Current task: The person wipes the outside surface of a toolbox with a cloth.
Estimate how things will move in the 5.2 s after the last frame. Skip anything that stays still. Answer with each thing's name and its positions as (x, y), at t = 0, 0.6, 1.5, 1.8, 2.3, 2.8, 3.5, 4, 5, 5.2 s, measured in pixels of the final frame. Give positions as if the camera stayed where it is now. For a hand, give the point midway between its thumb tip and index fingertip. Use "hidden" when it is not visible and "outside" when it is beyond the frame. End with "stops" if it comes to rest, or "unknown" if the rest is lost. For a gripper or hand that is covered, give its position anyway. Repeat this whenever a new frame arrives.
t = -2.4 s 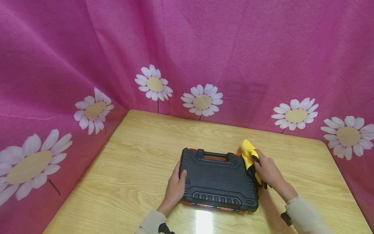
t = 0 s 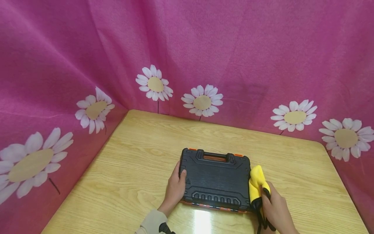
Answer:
yellow cloth with black trim: (258, 187) (260, 193) (251, 185) (238, 184) (213, 190) (198, 204) (197, 203) (207, 204) (228, 207) (232, 208)
right hand: (260, 183) (261, 191) (250, 182) (235, 182) (203, 195) (187, 226) (187, 222) (198, 220) (217, 222) (220, 222)

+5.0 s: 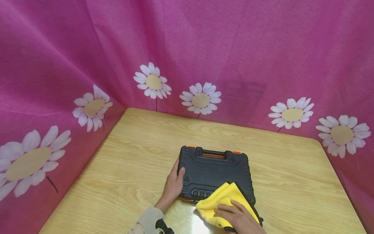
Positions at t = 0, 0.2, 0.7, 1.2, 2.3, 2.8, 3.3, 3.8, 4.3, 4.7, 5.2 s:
yellow cloth with black trim: (227, 203) (230, 205) (241, 207) (250, 209) (258, 208) (270, 197) (277, 189) (269, 189) (255, 198) (250, 199) (239, 193)
right hand: (216, 219) (219, 219) (229, 221) (236, 223) (261, 204) (276, 186) (287, 179) (281, 177) (267, 184) (262, 182) (258, 175)

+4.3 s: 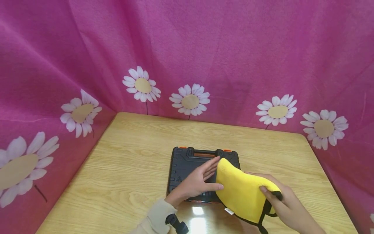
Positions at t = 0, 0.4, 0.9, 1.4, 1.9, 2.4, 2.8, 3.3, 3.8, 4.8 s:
yellow cloth with black trim: (244, 192) (239, 193) (230, 189) (215, 173) (205, 166) (192, 159) (174, 148) (158, 140) (152, 132) (168, 147)
left hand: (222, 166) (227, 179) (222, 178) (212, 166) (204, 161) (189, 156) (172, 145) (158, 140) (154, 137) (175, 152)
right hand: (254, 178) (250, 176) (246, 171) (243, 163) (238, 164) stops

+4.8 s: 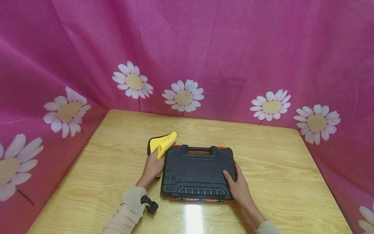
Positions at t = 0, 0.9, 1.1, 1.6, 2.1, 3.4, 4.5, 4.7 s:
yellow cloth with black trim: (161, 145) (159, 152) (158, 154) (157, 160) (156, 166) (153, 178) (157, 157) (160, 156)
left hand: (168, 150) (167, 157) (166, 159) (165, 167) (165, 173) (161, 182) (159, 158) (162, 157)

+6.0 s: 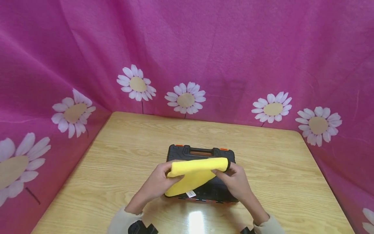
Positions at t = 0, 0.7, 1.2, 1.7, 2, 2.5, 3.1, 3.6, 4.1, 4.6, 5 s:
black and orange plastic toolbox: (202, 181) (202, 181) (202, 181) (202, 181) (202, 181) (202, 181) (202, 181) (202, 181) (202, 181) (202, 181) (206, 173)
yellow cloth with black trim: (195, 174) (227, 161) (252, 157) (266, 157) (275, 159) (275, 169) (263, 173) stops
left hand: (190, 167) (182, 164) (180, 164) (172, 161) (171, 160) (171, 160) (177, 150) (196, 148) (205, 147) (207, 148) (207, 151)
right hand: (214, 164) (241, 154) (263, 151) (277, 151) (286, 152) (283, 164) (264, 181) (257, 183) stops

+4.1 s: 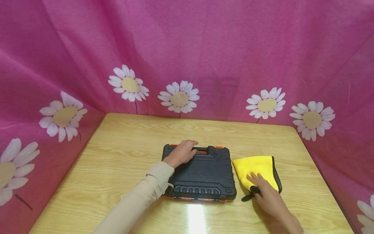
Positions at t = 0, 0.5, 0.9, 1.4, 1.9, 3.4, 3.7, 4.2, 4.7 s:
black and orange plastic toolbox: (198, 172) (198, 172) (198, 173) (197, 172) (194, 162) (195, 143) (195, 144) (193, 147) (192, 156)
left hand: (200, 145) (202, 146) (202, 150) (200, 149) (198, 137) (203, 126) (202, 129) (199, 137) (199, 155)

